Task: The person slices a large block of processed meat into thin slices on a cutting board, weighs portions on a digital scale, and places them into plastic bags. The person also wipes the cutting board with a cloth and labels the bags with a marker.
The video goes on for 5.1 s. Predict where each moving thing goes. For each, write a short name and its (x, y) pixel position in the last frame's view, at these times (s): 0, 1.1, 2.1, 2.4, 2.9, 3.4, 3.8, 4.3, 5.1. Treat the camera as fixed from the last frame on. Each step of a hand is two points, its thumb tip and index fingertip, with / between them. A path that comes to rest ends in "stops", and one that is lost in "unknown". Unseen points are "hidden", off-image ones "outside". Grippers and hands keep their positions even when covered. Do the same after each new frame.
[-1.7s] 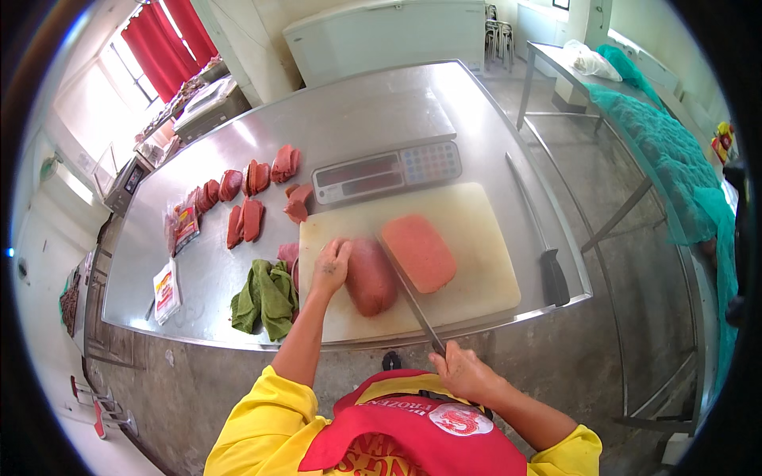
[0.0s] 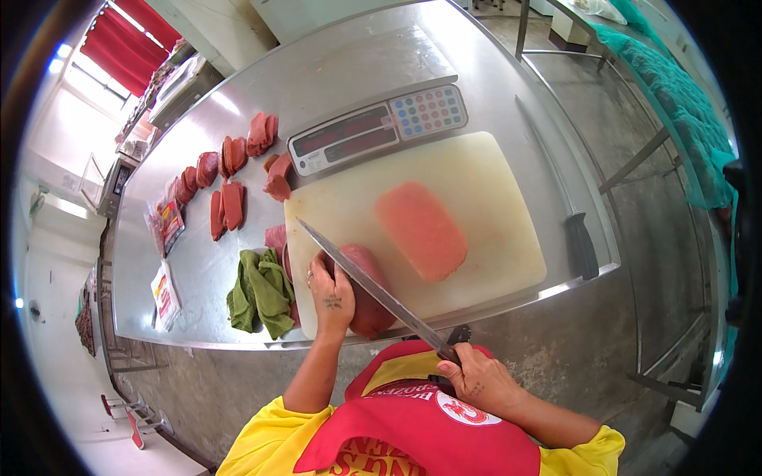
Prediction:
long knife with dark wooden handle: (387, 297) (393, 295) (375, 256) (398, 299) (394, 300) (365, 262) (390, 307) (371, 288) (383, 300)
left hand: (337, 261)/(326, 249) (343, 262)/(330, 250) (341, 253)/(325, 244) (338, 259)/(327, 253) (339, 265)/(326, 255) (335, 263)/(323, 253) (335, 270)/(325, 260) (341, 273)/(326, 262) (335, 278)/(326, 268)
right hand: (442, 365)/(460, 356) (457, 366)/(481, 362) (427, 309)/(440, 310) (460, 361)/(483, 360) (457, 360)/(481, 359) (421, 311)/(437, 313) (464, 369)/(486, 367) (427, 338)/(452, 341) (454, 364)/(477, 360)

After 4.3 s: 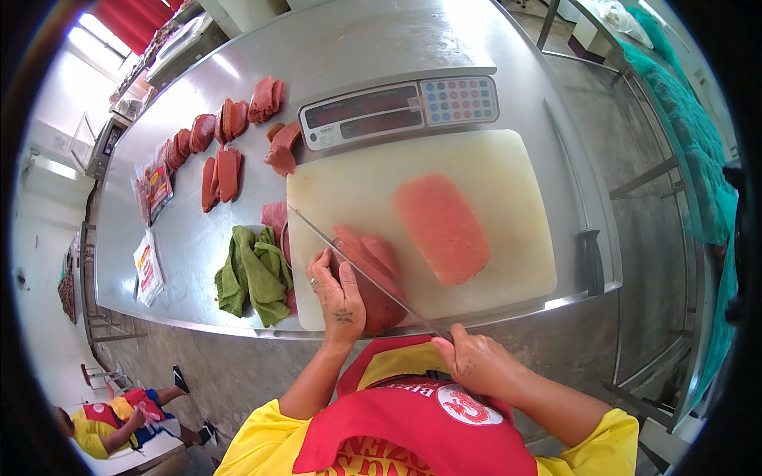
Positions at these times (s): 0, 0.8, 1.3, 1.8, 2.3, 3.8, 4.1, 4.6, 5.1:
long knife with dark wooden handle: (377, 284) (393, 301) (409, 319) (412, 320) (405, 313) (398, 265) (420, 321) (425, 319) (404, 309)
left hand: (346, 265)/(329, 252) (339, 270)/(328, 258) (341, 273)/(329, 261) (344, 276)/(331, 265) (347, 276)/(333, 265) (343, 289)/(322, 276) (350, 290)/(333, 281) (359, 289)/(338, 280) (363, 294)/(341, 284)
right hand: (435, 342)/(457, 346) (463, 373)/(482, 368) (487, 390)/(506, 388) (497, 392)/(519, 388) (482, 381)/(505, 378) (476, 337)/(486, 342) (495, 376)/(514, 372) (512, 378)/(536, 376) (479, 360)/(505, 361)

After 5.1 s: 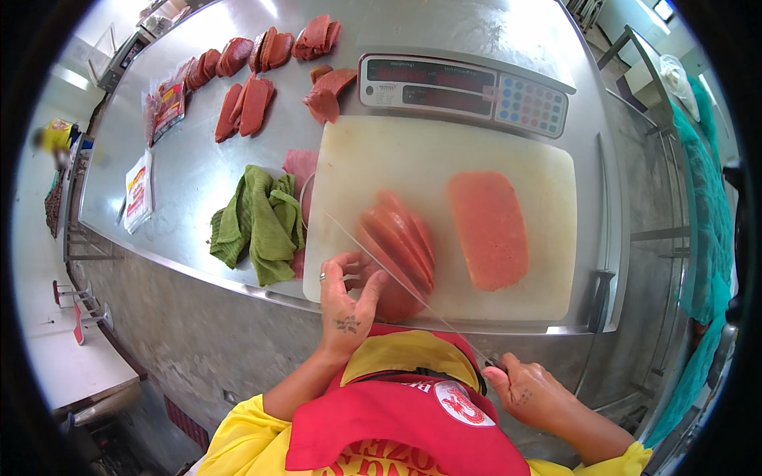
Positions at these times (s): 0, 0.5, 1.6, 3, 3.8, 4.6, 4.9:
long knife with dark wooden handle: (419, 300) (403, 277) (424, 317) (423, 331) (393, 308) (392, 286) (410, 313)
left hand: (383, 275)/(359, 258) (378, 273)/(355, 257) (383, 288)/(355, 272) (373, 293)/(350, 279) (376, 301)/(353, 283) (369, 303)/(348, 285) (372, 307)/(352, 292)
right hand: (486, 371)/(505, 374) (467, 338)/(473, 343) (493, 386)/(508, 384) (493, 401)/(507, 397) (456, 380)/(473, 382) (464, 370)/(467, 365) (477, 391)/(481, 382)

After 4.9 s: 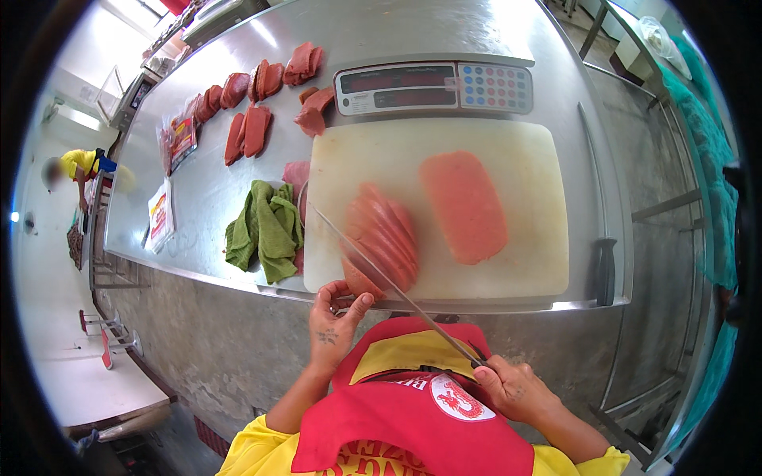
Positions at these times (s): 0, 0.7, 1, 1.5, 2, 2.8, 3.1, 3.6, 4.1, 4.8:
long knife with dark wooden handle: (405, 299) (422, 292) (473, 268) (538, 234) (535, 216) (539, 222) stops
small rounded meat end piece: hidden (357, 278) (358, 279) (347, 279) (287, 203) (299, 148) stops
left hand: (367, 293)/(351, 282) (378, 289)/(345, 270) (371, 293)/(328, 267) (370, 289)/(332, 259) (289, 208)/(285, 193) (345, 274)/(350, 252) (359, 269)/(340, 235) (393, 261)/(350, 199) (379, 266)/(345, 217) (361, 221)/(354, 207)
right hand: (475, 373)/(483, 367) (486, 369)/(494, 369) (525, 363)/(532, 363) (562, 327)/(575, 308) (536, 308)/(550, 286) (406, 230)/(426, 212) (400, 212)/(409, 199) (400, 232)/(406, 209) (404, 232)/(410, 208) (400, 246)/(405, 214)

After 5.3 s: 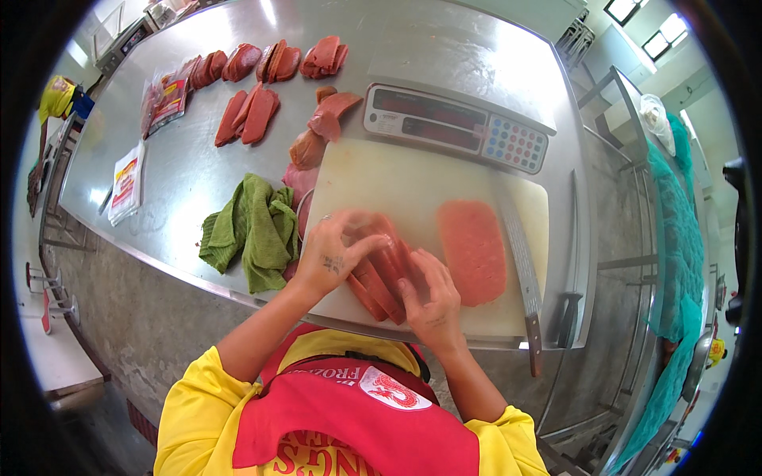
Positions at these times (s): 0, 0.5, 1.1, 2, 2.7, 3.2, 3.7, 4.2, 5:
long knife with dark wooden handle: (524, 270) (524, 270) (524, 270) (524, 270) (524, 270) (524, 270) (524, 270) (524, 270) (526, 356)
thin pink meat slice: hidden hidden hidden hidden hidden (386, 270) (393, 305) (471, 315) (482, 302)
left hand: (385, 247)/(364, 213) (357, 276)/(344, 236) (356, 277)/(345, 237) (358, 278)/(348, 239) (367, 261)/(370, 233) (358, 261)/(371, 258) (360, 301)/(369, 280) (462, 323)/(455, 304) (474, 306)/(465, 290)
right hand: (408, 279)/(416, 255) (407, 279)/(418, 255) (395, 319)/(394, 302) (410, 311)/(415, 285) (403, 313)/(407, 298) (407, 301)/(417, 283) (423, 328)/(432, 311) (519, 340)/(541, 313) (522, 423)/(534, 398)

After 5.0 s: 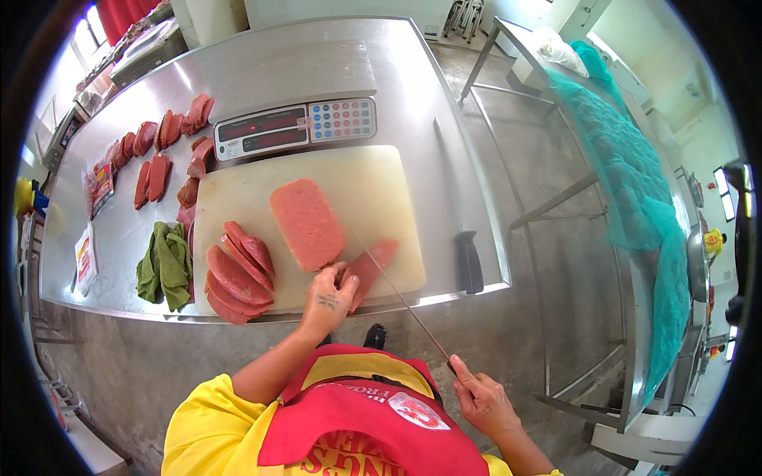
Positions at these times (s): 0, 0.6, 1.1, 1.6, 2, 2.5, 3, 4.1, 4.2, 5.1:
long knife with dark wooden handle: (411, 311) (432, 285) (421, 256) (421, 275) (432, 301) (451, 285) (444, 281) (442, 275) (446, 282) (458, 243)
thin pink meat slice: (366, 273) (349, 298) (245, 237) (257, 228) stops
thin pink meat slice: hidden hidden hidden (237, 252) (273, 268) (390, 222) (388, 207) (373, 219) stops
left hand: (354, 278)/(346, 267) (340, 298)/(339, 282) (233, 242)/(224, 230) (230, 249)/(217, 249) (245, 255)/(242, 236) (379, 228)/(360, 215) (377, 223)/(368, 193) (398, 199)/(391, 186) (396, 206)/(392, 193) (394, 259)/(388, 241)
right hand: (456, 388)/(454, 358) (463, 369)/(478, 334) (460, 352)/(472, 317) (454, 361)/(466, 327) (459, 379)/(467, 349) (470, 365)/(482, 332) (465, 362)/(472, 328) (474, 355)/(470, 320) (475, 363)/(477, 328) (466, 328)/(473, 296)

